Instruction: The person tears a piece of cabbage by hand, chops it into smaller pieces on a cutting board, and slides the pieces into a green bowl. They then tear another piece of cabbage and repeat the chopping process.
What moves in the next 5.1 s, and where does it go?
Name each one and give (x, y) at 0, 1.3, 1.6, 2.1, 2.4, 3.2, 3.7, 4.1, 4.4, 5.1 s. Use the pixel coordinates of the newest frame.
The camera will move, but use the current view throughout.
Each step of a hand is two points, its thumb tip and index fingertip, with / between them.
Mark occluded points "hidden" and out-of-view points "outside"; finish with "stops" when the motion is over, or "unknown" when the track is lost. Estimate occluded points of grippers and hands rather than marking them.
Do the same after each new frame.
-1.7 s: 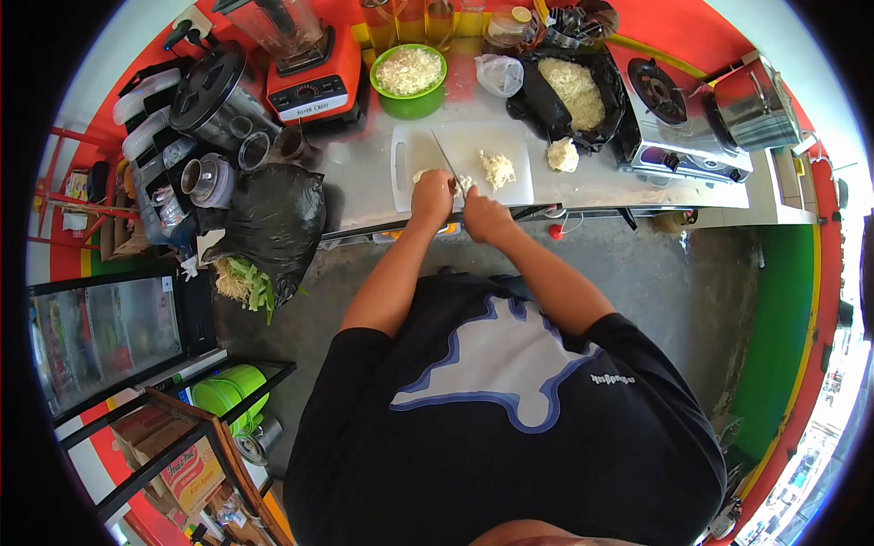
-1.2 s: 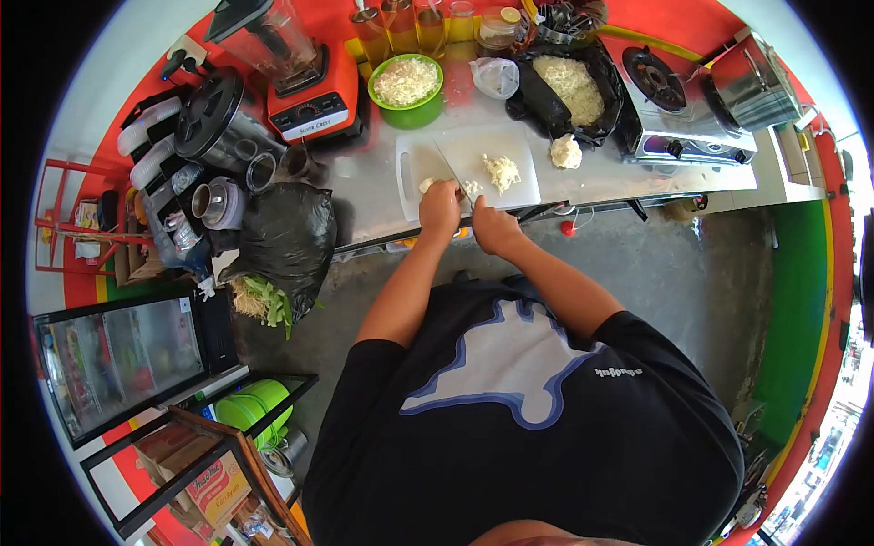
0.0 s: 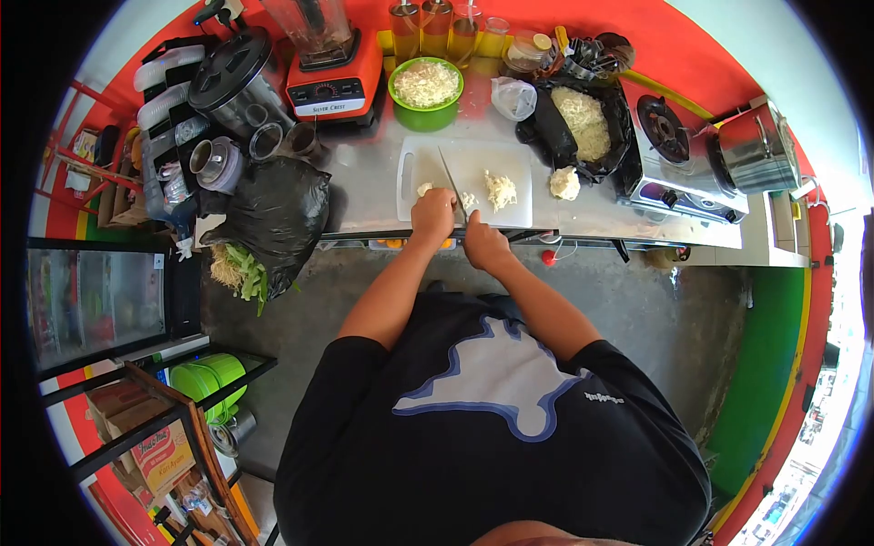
kitchen knife: (452, 180) (448, 181) (449, 184) (448, 186) (447, 184) (444, 182) (452, 187) (484, 191) (453, 206) (437, 191)
small pale cabbage chunk: (425, 188) (425, 188) (425, 188) (425, 188) (425, 188) (425, 188) (429, 193) (428, 194) (426, 200) (395, 207)
left hand: (451, 202)/(451, 204) (448, 204)/(449, 207) (448, 201)/(447, 205) (446, 203)/(446, 205) (446, 203)/(446, 205) (446, 203)/(445, 203) (428, 180)/(430, 178) (426, 191)/(421, 181) (423, 198)/(420, 187) (396, 208)/(397, 196)
right hand: (474, 235)/(479, 222) (470, 231)/(476, 218) (472, 239)/(478, 226) (468, 238)/(474, 222) (468, 237)/(473, 222) (464, 230)/(471, 220) (466, 234)/(478, 222) (495, 231)/(504, 218) (482, 244)/(482, 226) (457, 232)/(460, 220)

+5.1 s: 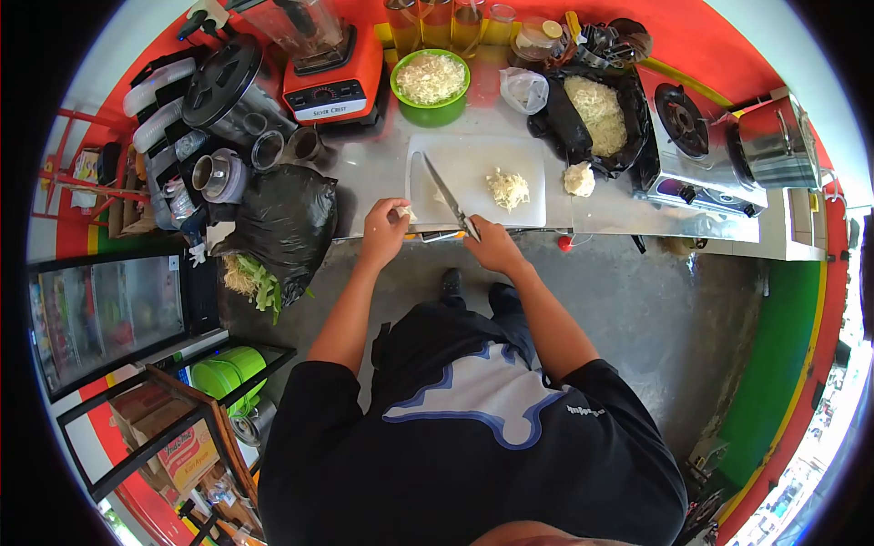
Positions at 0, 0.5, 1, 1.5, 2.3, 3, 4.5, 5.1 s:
kitchen knife: (447, 194) (484, 198) (474, 197) (469, 195) (467, 185) (465, 184) (461, 177) (460, 178)
small pale cabbage chunk: (404, 212) (410, 208) (415, 204) (415, 204) (415, 204) (415, 204) (415, 204) (424, 202)
thin cabbage leaf piece: hidden (450, 201) hidden hidden hidden hidden (462, 197) (474, 199)
left hand: (405, 212)/(405, 200) (455, 199)/(458, 183) (466, 201)/(468, 194) (463, 202)/(467, 192) (463, 201)/(464, 195) (463, 202)/(464, 195) (459, 200)/(460, 196) (447, 203)/(451, 186)
right hand: (467, 236)/(471, 222) (497, 245)/(502, 238) (491, 245)/(498, 231) (486, 242)/(493, 224) (485, 233)/(492, 218) (482, 232)/(489, 217) (477, 225)/(485, 213) (477, 226)/(483, 218)

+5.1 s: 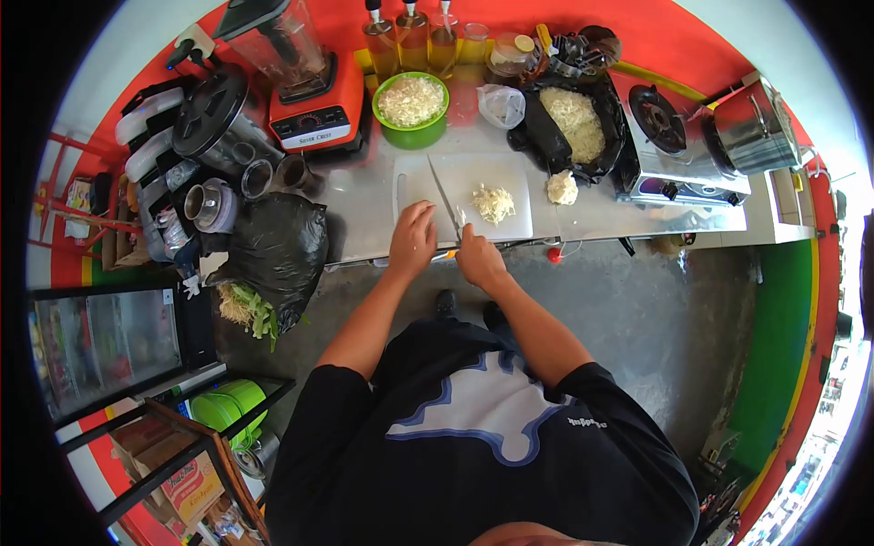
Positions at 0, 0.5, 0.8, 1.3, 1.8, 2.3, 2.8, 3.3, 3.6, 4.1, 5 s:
kitchen knife: (445, 197) (477, 198) (470, 194) (468, 199) (452, 202) (450, 201) (444, 195) (449, 202) (472, 193) (448, 193) (451, 200)
small pale cabbage chunk: (412, 222) (419, 221) (416, 220) (433, 216) (450, 213) (439, 216) (429, 218) (418, 221) (443, 216) stops
left hand: (435, 221)/(437, 205) (419, 229)/(416, 209) (415, 227)/(415, 208) (450, 215)/(454, 214) (451, 211)/(450, 212) (447, 216)/(450, 216) (448, 215)/(447, 213) (415, 227)/(412, 217) (441, 218)/(437, 215) (444, 215)/(446, 210) (444, 221)/(443, 225)
right hand: (466, 242)/(471, 234) (493, 244)/(502, 230) (494, 241)/(500, 223) (495, 243)/(499, 227) (481, 249)/(486, 234) (478, 248)/(481, 233) (469, 242)/(474, 231) (471, 253)/(476, 238) (487, 244)/(496, 231) (461, 242)/(472, 228) (458, 253)/(469, 241)

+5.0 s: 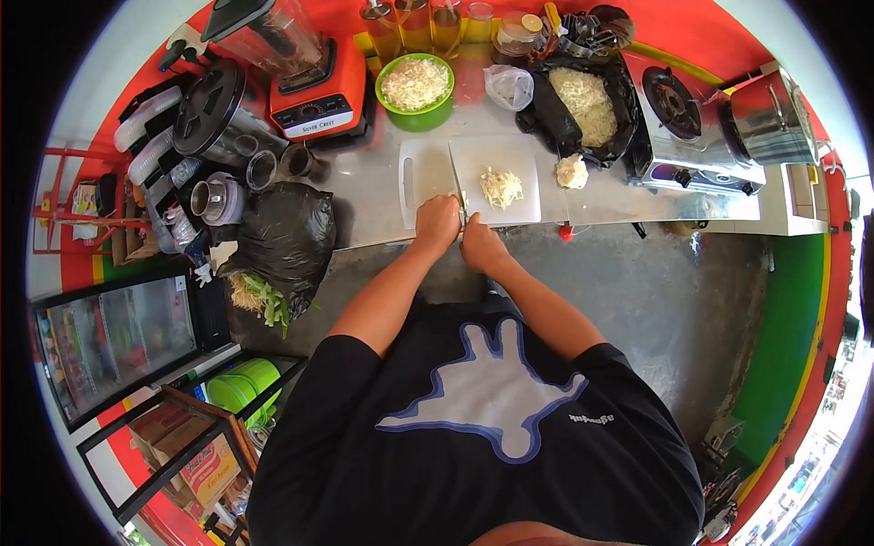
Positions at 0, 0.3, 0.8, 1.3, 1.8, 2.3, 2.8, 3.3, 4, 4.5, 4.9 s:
kitchen knife: (457, 184) (456, 180) (470, 178) (467, 194) (485, 191) (474, 189) (465, 183) stops
small pale cabbage chunk: (456, 201) (454, 199) (445, 191) stops
left hand: (451, 206)/(450, 210) (453, 202)/(450, 206) (438, 197)/(441, 182) (440, 191)/(441, 183) (458, 200)/(466, 195) (466, 205)/(467, 203) (468, 200)/(467, 199) (465, 207)/(465, 204) stops
right hand: (465, 238)/(476, 226) (462, 228)/(472, 219) (478, 229)/(490, 215) (487, 240)/(496, 223) (500, 240)/(510, 224) (491, 236)/(500, 224) (490, 235)/(495, 221) (489, 238)/(495, 224) (485, 232)/(489, 218) (480, 239)/(488, 224) (481, 239)/(486, 225)

